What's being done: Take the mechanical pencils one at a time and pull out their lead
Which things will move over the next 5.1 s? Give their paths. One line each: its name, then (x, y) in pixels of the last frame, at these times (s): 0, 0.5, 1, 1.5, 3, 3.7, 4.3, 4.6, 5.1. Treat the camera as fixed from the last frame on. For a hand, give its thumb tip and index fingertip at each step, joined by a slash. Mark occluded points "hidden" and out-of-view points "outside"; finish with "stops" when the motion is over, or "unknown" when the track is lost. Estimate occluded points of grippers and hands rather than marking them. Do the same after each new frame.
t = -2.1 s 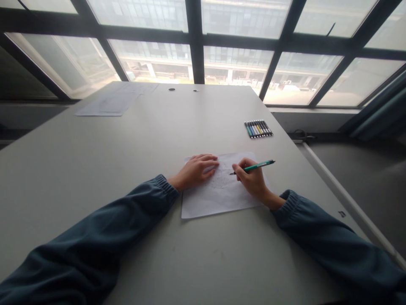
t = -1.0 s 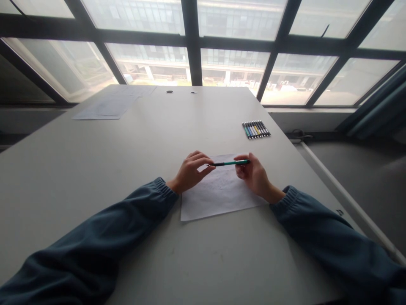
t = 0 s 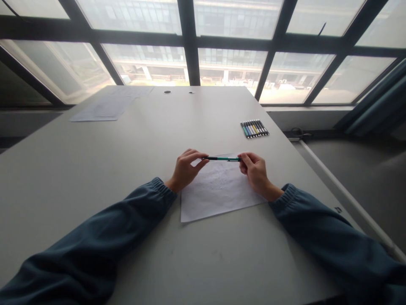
green mechanical pencil: (223, 158) (221, 156) (229, 146) (241, 133) (241, 129) (241, 129) (241, 129) (241, 129) hidden
left hand: (209, 160)/(208, 157) (205, 156)/(204, 155) (200, 152)/(199, 143) (201, 157)/(205, 154) (206, 163)/(210, 165) (210, 169)/(210, 156) stops
right hand: (242, 152)/(239, 157) (239, 158)/(235, 157) (243, 152)/(242, 156) (247, 141)/(247, 143) (245, 138)/(246, 141) (230, 167)/(226, 156) (234, 158)/(231, 150) (240, 135)/(250, 125) (241, 131)/(257, 120)

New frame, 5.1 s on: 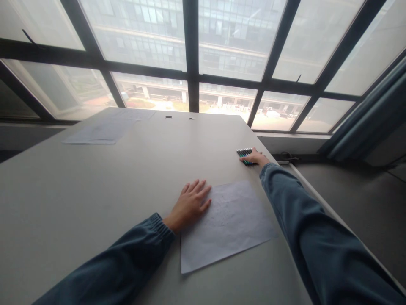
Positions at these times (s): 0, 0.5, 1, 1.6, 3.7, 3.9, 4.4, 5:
bunch of mechanical pencils: (247, 156) (250, 157) (248, 157) (167, 194) (124, 194) (120, 198) stops
left hand: (209, 200)/(211, 187) (209, 200)/(211, 187) (208, 199)/(210, 186) (186, 198)/(181, 188) (136, 189)/(128, 187) (135, 188)/(118, 191) unknown
right hand: (239, 159)/(253, 148) (246, 159)/(250, 154) (246, 164)/(249, 158) (160, 214)/(158, 193) (155, 186)/(153, 181) (154, 187)/(152, 182) (153, 188)/(151, 185) (153, 187)/(150, 188)

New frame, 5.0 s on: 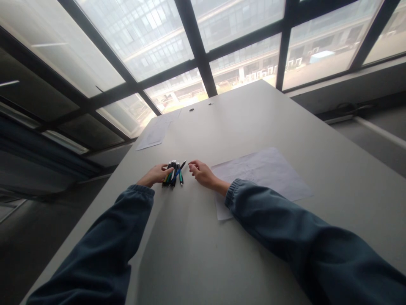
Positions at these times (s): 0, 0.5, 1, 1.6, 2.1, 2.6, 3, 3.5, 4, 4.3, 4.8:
blue mechanical pencil: (180, 169) (180, 172) (181, 170) (188, 174) stops
green mechanical pencil: hidden hidden hidden hidden hidden (173, 162) (206, 146) (248, 154) stops
left hand: (175, 168)/(171, 167) (177, 165)/(174, 164) (175, 167)/(173, 164) (171, 169)/(169, 174) (172, 168)/(169, 169) (175, 157)/(173, 162) (206, 143)/(206, 148) (236, 158)/(234, 153) (231, 158)/(230, 155) stops
right hand: (189, 165)/(187, 166) (190, 164)/(188, 167) (189, 165)/(187, 169) (189, 166)/(188, 170) (189, 166)/(188, 170) (190, 163)/(188, 167) (218, 141)/(217, 150) (259, 151)/(262, 150) (263, 149)/(264, 147) stops

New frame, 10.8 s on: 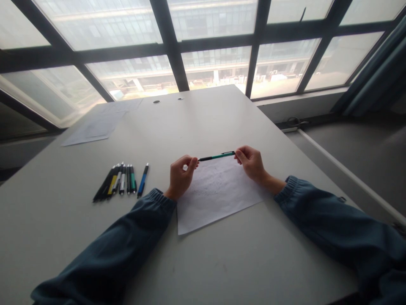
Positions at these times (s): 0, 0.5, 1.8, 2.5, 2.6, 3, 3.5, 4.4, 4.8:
right hand: (236, 150)/(236, 156) (235, 151)/(236, 158) (235, 150)/(236, 159) (235, 150)/(235, 160) (235, 151)/(235, 160) (235, 150)/(236, 161) (235, 150)/(237, 163) stops

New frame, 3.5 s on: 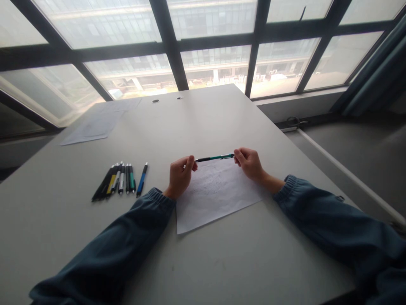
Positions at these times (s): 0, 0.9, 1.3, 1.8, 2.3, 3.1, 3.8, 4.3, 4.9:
left hand: (194, 156)/(196, 171) (194, 156)/(196, 172) (194, 156)/(196, 173) (196, 157)/(197, 172) (199, 159)/(200, 158) (199, 159)/(200, 167) (201, 162)/(199, 158) (200, 161)/(199, 168) (198, 160)/(202, 171)
right hand: (234, 150)/(237, 162) (234, 149)/(238, 164) (234, 149)/(239, 164) (235, 149)/(238, 163) (228, 157)/(229, 158) (228, 157)/(230, 161) (229, 155)/(231, 160) (229, 156)/(230, 159) (227, 159)/(226, 157)

